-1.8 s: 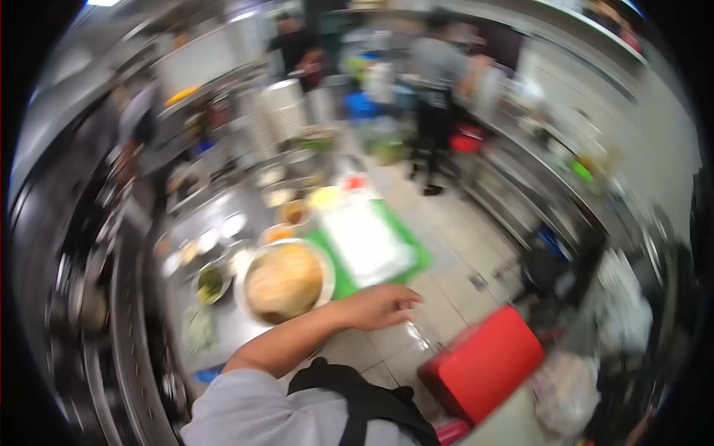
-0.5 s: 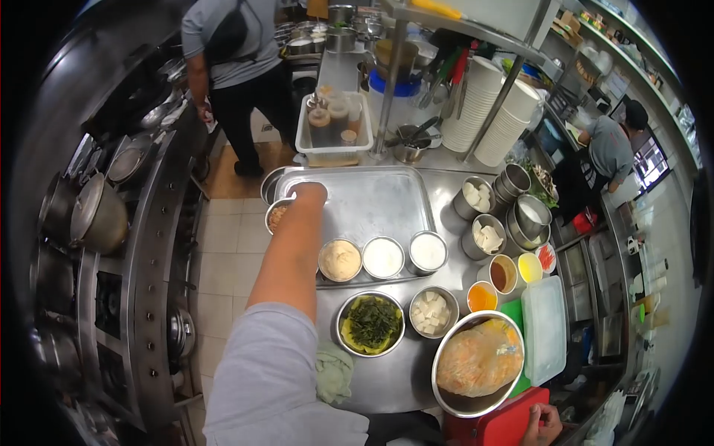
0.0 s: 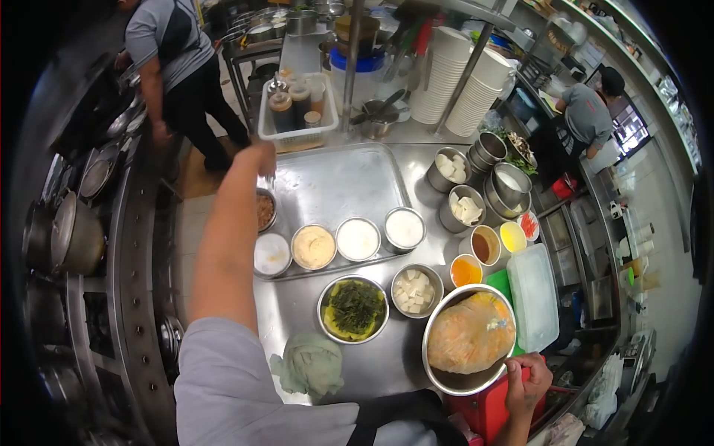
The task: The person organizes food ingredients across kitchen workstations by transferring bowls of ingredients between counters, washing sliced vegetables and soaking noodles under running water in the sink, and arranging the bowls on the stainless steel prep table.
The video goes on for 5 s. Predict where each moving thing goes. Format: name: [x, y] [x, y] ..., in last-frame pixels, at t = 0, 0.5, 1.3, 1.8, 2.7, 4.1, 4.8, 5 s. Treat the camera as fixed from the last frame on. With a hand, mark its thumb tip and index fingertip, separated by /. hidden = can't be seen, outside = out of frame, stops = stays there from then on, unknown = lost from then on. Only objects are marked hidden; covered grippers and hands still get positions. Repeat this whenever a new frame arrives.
metal spoon: [271, 182] [360, 238] [363, 231] [369, 228] [362, 228] stops
steel cup of light brown minced food: [262, 210] [262, 210] [259, 210] [255, 207] [253, 183] [301, 202] stops
large steel bowl with bagged food: [470, 338] [470, 338] [470, 338] [470, 338] [470, 338] [469, 339] [448, 345] [444, 348]
left hand: [264, 167]/[264, 167] [297, 224]/[297, 220] [264, 235]/[262, 178] [261, 223]/[256, 180] [227, 192]/[254, 133] [424, 362]/[421, 354] [417, 380]/[415, 380] [413, 381]/[411, 382]
right hand: [511, 359]/[513, 360] [410, 273]/[412, 236] [362, 211]/[363, 214] [363, 227]/[382, 206] [383, 294]/[387, 275] [498, 378]/[503, 375] [494, 399]/[492, 392] [542, 361]/[537, 360]

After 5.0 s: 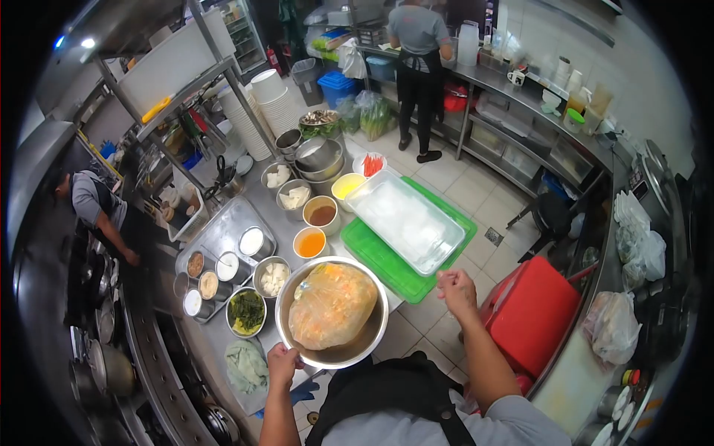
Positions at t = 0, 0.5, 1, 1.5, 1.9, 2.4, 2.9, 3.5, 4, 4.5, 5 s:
clear lidded plastic container: [405, 221] [410, 228] [416, 239] [409, 237] [407, 231] [402, 229] [402, 229] [402, 229] [402, 229] [402, 229] hidden
steel pot of white radish chunks: [277, 177] [277, 177] [277, 177] [277, 177] [277, 177] [277, 177] [277, 177] [277, 178] [202, 157] [149, 374] [167, 440]
left hand: [295, 346]/[295, 348] [291, 347]/[287, 350] [286, 339]/[280, 342] [269, 330]/[264, 333] [281, 334]/[281, 338] [278, 332]/[280, 336] [247, 199]/[249, 203] [265, 180]/[267, 185] [190, 161]/[191, 167] [143, 382]/[148, 389] outside
right hand: [439, 271]/[445, 274] [445, 264]/[447, 269] [448, 278]/[448, 278] [434, 277]/[436, 282] [435, 267]/[436, 276] [383, 321]/[384, 313] [390, 319]/[395, 309] [420, 359]/[432, 350] [424, 315]/[429, 306] [332, 346]/[332, 345] [194, 444]/[195, 442]

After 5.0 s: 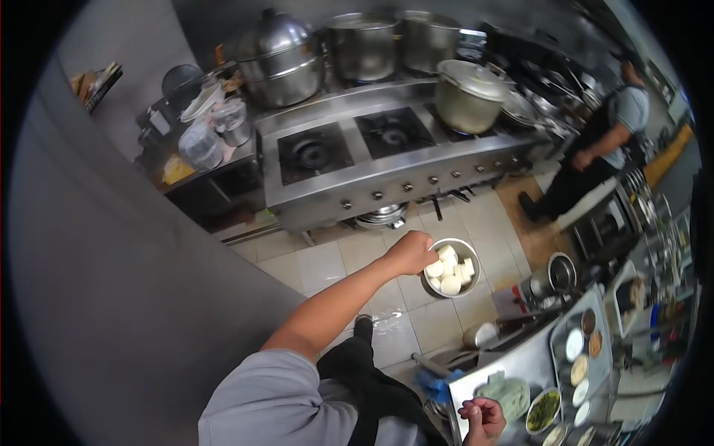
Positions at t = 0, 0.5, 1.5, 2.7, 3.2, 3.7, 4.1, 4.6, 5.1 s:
steel pot of white radish chunks: [450, 269] [359, 140] [259, 156] [189, 79] [163, 99] [170, 109] [167, 116] [165, 119] [173, 122]
steel refrigerator door: [123, 301] [123, 301] [97, 418] hidden hidden hidden hidden hidden hidden
left hand: [435, 258]/[424, 258] [353, 140]/[350, 142] [272, 257]/[267, 274] [162, 134]/[164, 136] [181, 125]/[183, 126] [167, 114]/[174, 114] [170, 125]/[173, 125] [172, 131]/[176, 131] [169, 126]/[173, 127]
right hand: [475, 408]/[475, 403] [388, 216]/[393, 221] [274, 148]/[280, 149] [206, 71]/[207, 72] [173, 95]/[175, 98] [177, 105]/[179, 107] [169, 108]/[172, 106] [162, 110]/[165, 107] [172, 105]/[176, 105]

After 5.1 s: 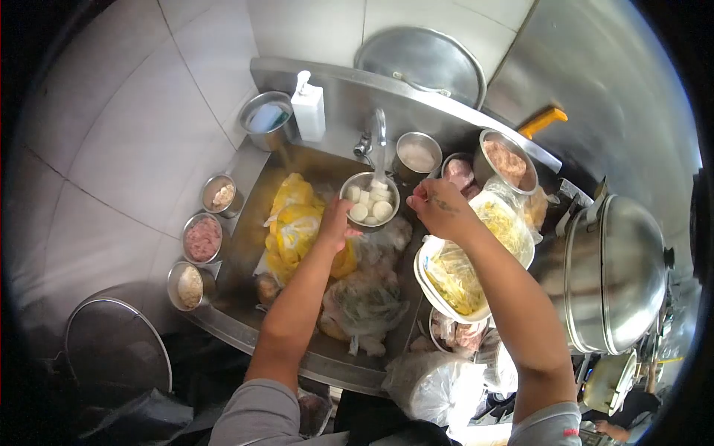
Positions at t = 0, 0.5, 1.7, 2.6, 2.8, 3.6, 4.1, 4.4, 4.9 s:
steel pot of white radish chunks: [369, 201] [380, 196] [545, 436] outside outside hidden hidden hidden hidden
left hand: [351, 197]/[354, 192] [349, 170]/[367, 176] [341, 136]/[330, 117] outside outside outside outside outside outside
right hand: [412, 196]/[420, 196] [410, 194]/[416, 204] outside outside outside unknown

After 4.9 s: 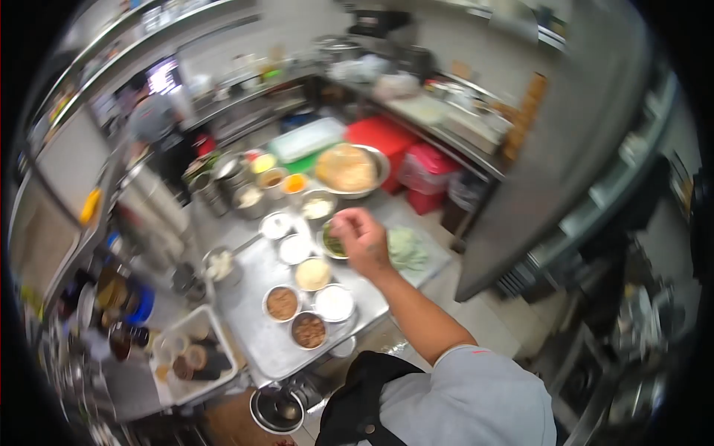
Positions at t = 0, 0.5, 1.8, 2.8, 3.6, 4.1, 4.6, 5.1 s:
steel refrigerator door: [558, 156] [568, 183] [526, 144] hidden hidden hidden hidden hidden
steel pot of white powder: [230, 169] [230, 169] [230, 169] [230, 169] [228, 153] [288, 123] [337, 162] [275, 290]
left hand: [289, 442]/[284, 442] [392, 362]/[385, 354] [469, 178]/[461, 177] [374, 157]/[370, 161] [377, 145]/[376, 150] [311, 112]/[298, 128] [353, 156]/[342, 167] [296, 287]/[283, 301]
right hand: [338, 220]/[339, 217] [512, 243]/[527, 227] [509, 221]/[509, 226] [270, 121]/[260, 120] [243, 140]/[239, 137] [304, 103]/[300, 98] [317, 126]/[321, 144] [330, 126]/[326, 137]

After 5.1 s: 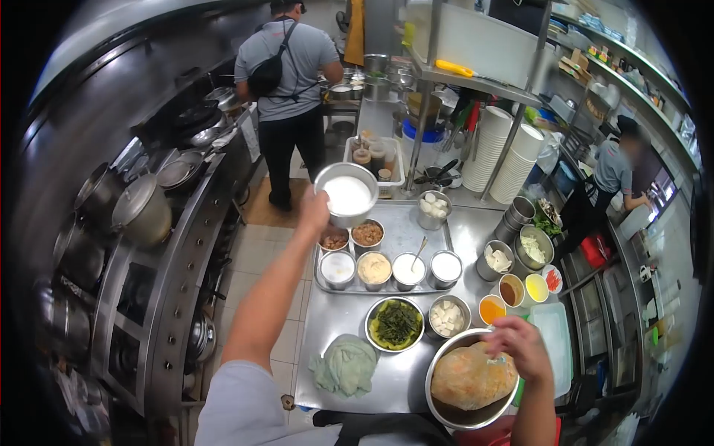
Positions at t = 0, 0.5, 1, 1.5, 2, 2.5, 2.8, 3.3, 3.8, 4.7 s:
steel pot of white powder: [346, 194] [339, 202] [337, 206] [344, 202] stops
steel pot of sliced cabbage: [533, 248] [533, 248] [533, 248] [534, 247] [558, 226] [484, 278] [499, 200] [474, 207] [471, 195] [471, 195]
left hand: [326, 192]/[329, 188] [329, 196]/[329, 195] [319, 197]/[319, 197] [331, 191]/[331, 190] [459, 239]/[477, 240] [450, 271]/[476, 270] [409, 295]/[431, 293] [350, 297]/[364, 296] [358, 309]/[366, 308] [364, 314]/[369, 312]
right hand: [509, 326]/[498, 321] [555, 278]/[551, 287] [541, 257]/[539, 260] [542, 258]/[539, 263] [570, 251]/[564, 250] [518, 293]/[513, 290] [509, 215]/[505, 215] [481, 210]/[480, 215] [485, 265]/[485, 263] [510, 256]/[511, 255]

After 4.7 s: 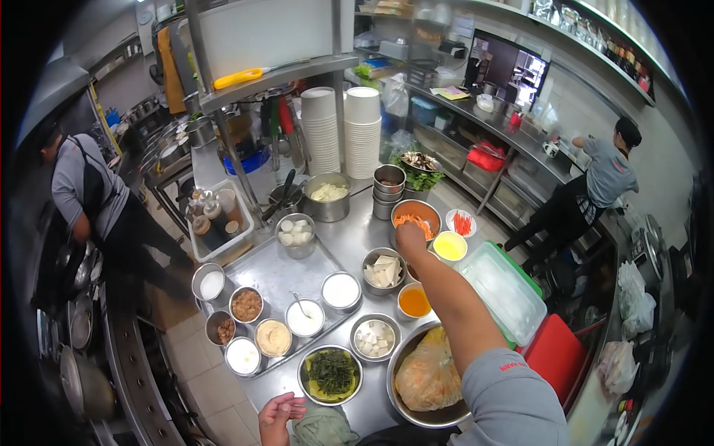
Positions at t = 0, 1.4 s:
steel pot of shredded carrots: [415, 222] [365, 229]
left hand: [286, 405]/[292, 395] [354, 415]/[352, 406]
right hand: [402, 235]/[402, 233] [459, 179]/[458, 185]

